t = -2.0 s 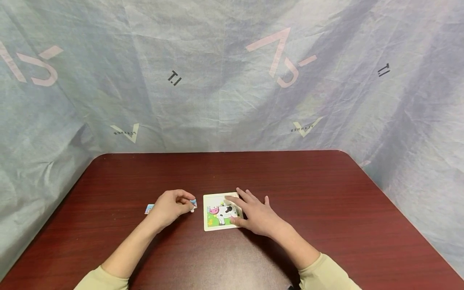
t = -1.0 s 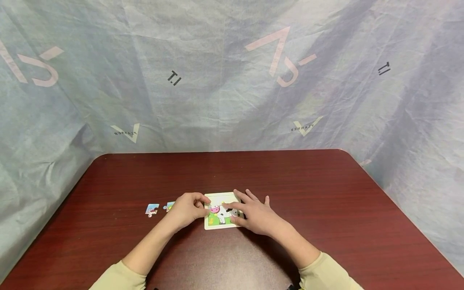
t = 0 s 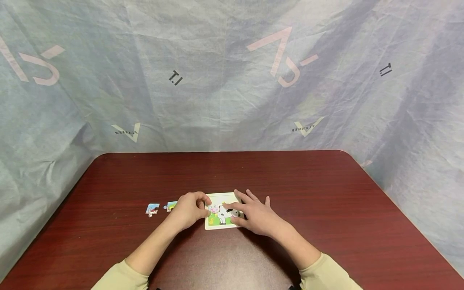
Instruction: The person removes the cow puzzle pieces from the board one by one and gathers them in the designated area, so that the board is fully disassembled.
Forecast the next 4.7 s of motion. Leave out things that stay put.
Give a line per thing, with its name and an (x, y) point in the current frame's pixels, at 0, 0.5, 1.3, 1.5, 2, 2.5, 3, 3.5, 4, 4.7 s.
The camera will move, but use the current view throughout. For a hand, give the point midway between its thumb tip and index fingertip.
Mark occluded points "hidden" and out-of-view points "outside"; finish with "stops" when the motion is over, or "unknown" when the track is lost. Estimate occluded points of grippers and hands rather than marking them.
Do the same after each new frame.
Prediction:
pink cow face puzzle piece: (215, 209) (215, 210) (215, 209) (215, 209) (214, 209) (212, 207) (207, 207) (198, 210) (189, 211) (178, 216)
left hand: (212, 210) (212, 207) (212, 207) (212, 207) (211, 207) (209, 205) (204, 204) (196, 205) (187, 208) (176, 211)

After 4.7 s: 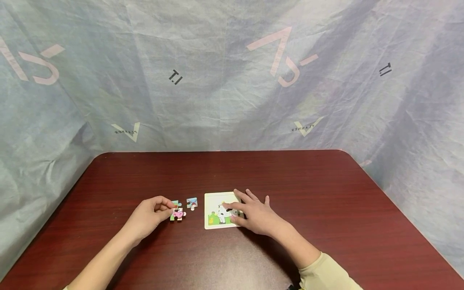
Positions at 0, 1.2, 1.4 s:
pink cow face puzzle piece: (178, 215) (156, 220) hidden
left hand: (176, 211) (154, 216) unknown

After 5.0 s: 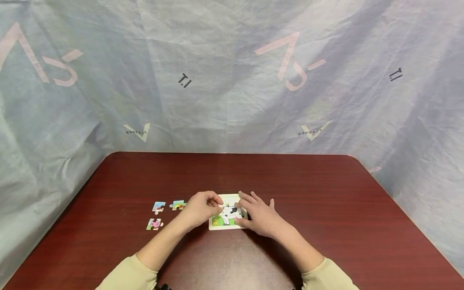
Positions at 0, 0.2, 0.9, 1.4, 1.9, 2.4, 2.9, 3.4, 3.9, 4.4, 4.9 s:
white cow body puzzle piece with yellow tab: (228, 212) (228, 212) (228, 211) (228, 211) (229, 211) (228, 211) (219, 211) (208, 214) (198, 216) (188, 219) (179, 220)
left hand: (224, 209) (229, 210) (231, 211) (232, 211) (231, 205) (229, 202) (220, 204) (210, 206) (199, 209) (190, 213) (182, 213)

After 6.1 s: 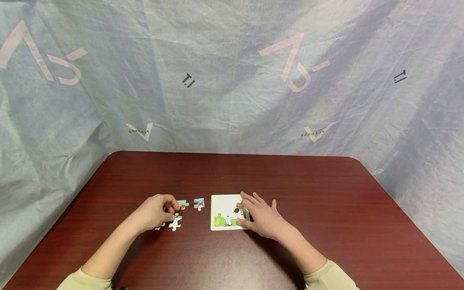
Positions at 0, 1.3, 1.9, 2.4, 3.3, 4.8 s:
left hand: (178, 216) (204, 214) (221, 212) (232, 212) (241, 213) (240, 207)

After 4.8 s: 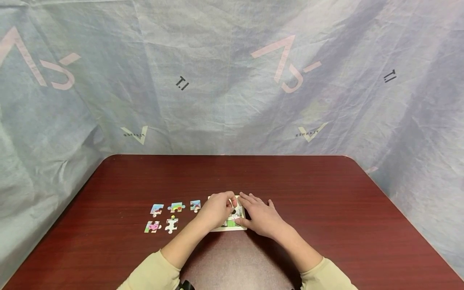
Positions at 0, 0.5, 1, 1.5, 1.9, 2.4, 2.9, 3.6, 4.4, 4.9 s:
black-spotted cow puzzle piece: (236, 212) (234, 211) (225, 212) (216, 212) (210, 213) (202, 214) (197, 218) (194, 221) stops
left hand: (236, 208) (234, 206) (225, 207) (216, 207) (210, 208) (202, 211) (196, 214) (193, 215) (208, 216) (219, 220)

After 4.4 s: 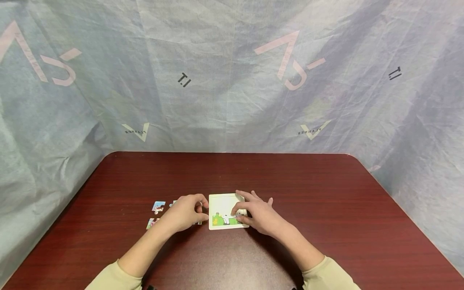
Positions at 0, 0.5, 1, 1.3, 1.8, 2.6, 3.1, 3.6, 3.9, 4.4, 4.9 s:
green and yellow corner puzzle piece: (218, 220) (218, 220) (219, 219) (219, 220) (219, 219) (218, 219) (217, 219) (212, 219) (204, 219) (193, 223) (179, 226)
left hand: (210, 214) (220, 218) (221, 220) (220, 221) (220, 220) (220, 219) (219, 214) (212, 210) (204, 211) (194, 214) (182, 217)

